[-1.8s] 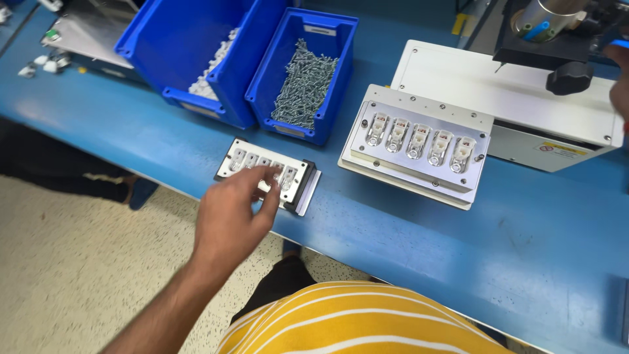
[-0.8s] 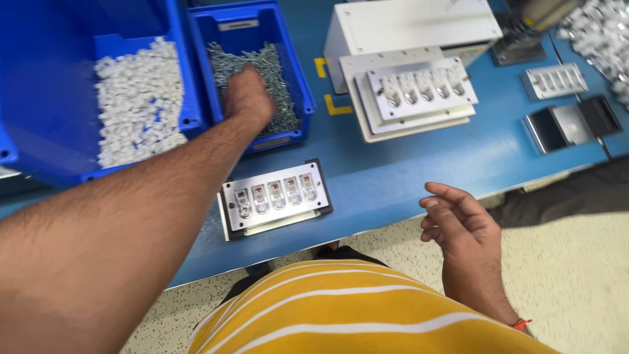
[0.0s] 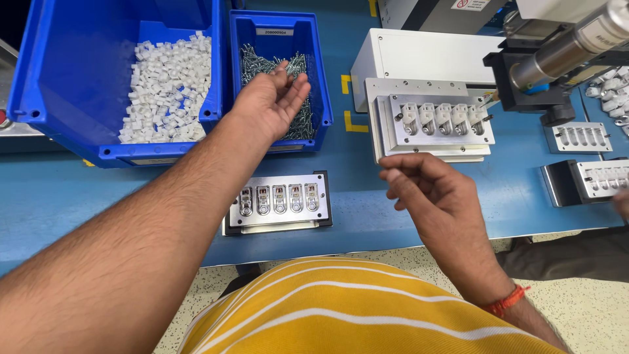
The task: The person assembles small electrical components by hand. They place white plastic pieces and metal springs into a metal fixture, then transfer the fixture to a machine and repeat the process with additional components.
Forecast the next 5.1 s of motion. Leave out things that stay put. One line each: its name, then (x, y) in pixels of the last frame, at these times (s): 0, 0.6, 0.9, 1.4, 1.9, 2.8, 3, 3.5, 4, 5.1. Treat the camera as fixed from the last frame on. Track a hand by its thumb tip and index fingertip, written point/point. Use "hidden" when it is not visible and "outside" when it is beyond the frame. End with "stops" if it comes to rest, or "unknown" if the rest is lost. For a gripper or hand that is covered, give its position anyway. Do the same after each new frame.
bunch of metal springs: (288, 77) (316, 93) (318, 124) (311, 128) (298, 135) (255, 180) (267, 181) (260, 174) (253, 187) (261, 193)
small metal spring: hidden hidden hidden hidden (312, 144) (311, 188) (308, 195) (308, 195) hidden hidden
small metal spring: hidden hidden hidden hidden hidden hidden hidden (296, 173) (297, 187) hidden
left hand: (284, 69)/(291, 63) (313, 95)/(326, 84) (310, 112)/(325, 113) (322, 139)/(327, 130) (304, 138)/(317, 141) (265, 189)/(273, 188) (276, 190)/(283, 189) (268, 180)/(277, 176) (263, 194)/(267, 192) (274, 202)/(271, 195)
right hand: (391, 176)/(381, 163) (331, 100)/(337, 93) (330, 117)/(328, 101) (330, 125)/(332, 108) (327, 140)/(325, 130) (316, 188)/(315, 182) (303, 186)/(298, 176) (308, 179)/(307, 173) (304, 190)/(306, 186) (277, 192)/(278, 185)

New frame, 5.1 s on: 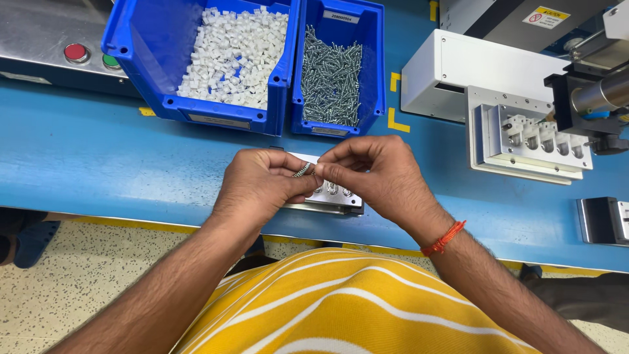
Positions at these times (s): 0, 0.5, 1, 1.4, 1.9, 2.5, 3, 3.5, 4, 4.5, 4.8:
bunch of metal springs: (304, 170) (268, 163) (267, 167) (264, 169) (291, 176) (275, 174) (285, 174) (293, 169) (303, 164) (258, 136) (274, 113)
left hand: (316, 181)/(312, 174) (286, 165)/(292, 169) (285, 165)/(294, 170) (285, 168)/(293, 172) (307, 179)/(312, 179) (274, 165)/(286, 171) (279, 181)/(286, 170) (304, 182)/(294, 164) (303, 174)/(293, 162) (262, 147)/(250, 136) (273, 121)/(267, 110)
right hand: (322, 172)/(322, 166) (331, 167)/(332, 160) (323, 174)/(325, 167) (324, 177)/(326, 170) (314, 179)/(312, 171) (317, 168)/(318, 163) (316, 176)/(317, 170) (309, 176)/(314, 173) (319, 167)/(316, 165) (309, 172)/(310, 167) (301, 174)/(301, 172)

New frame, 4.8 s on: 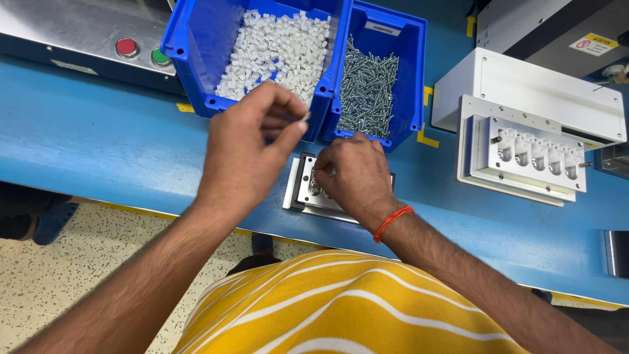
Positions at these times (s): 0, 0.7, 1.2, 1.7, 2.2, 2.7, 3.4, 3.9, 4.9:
handful of white plastic pieces: hidden hidden hidden (250, 62) (238, 56) (227, 49) (318, 170) (317, 176) (315, 186)
small white plastic piece: hidden hidden hidden hidden hidden hidden (359, 147) (377, 179) (359, 187)
left hand: (304, 124)/(300, 113) (347, 35)/(350, 22) (284, 110)/(277, 103) (254, 45)/(267, 55) (239, 36)/(251, 42) (233, 29)/(237, 33) (351, 127)/(352, 148) (323, 171)/(337, 171) (308, 185)/(319, 179)
right hand: (321, 175)/(322, 172) (326, 174)/(329, 164) (393, 198)/(391, 198) (393, 193)/(390, 190) (388, 189)/(384, 187) (384, 185)/(379, 183) (377, 157)/(371, 126) (378, 180)/(376, 171) (363, 186)/(364, 185)

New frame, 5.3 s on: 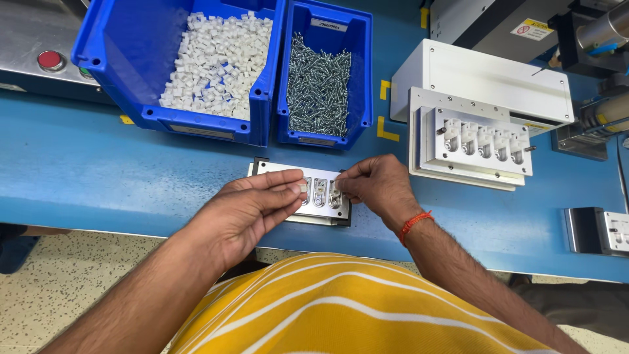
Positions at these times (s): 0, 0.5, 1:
small white plastic piece: hidden (315, 177) (329, 168)
left hand: (294, 189)/(301, 178) (304, 171)/(312, 178) (303, 169)/(310, 177)
right hand: (338, 185)/(342, 182) (321, 183)/(318, 167) (331, 176)/(331, 167)

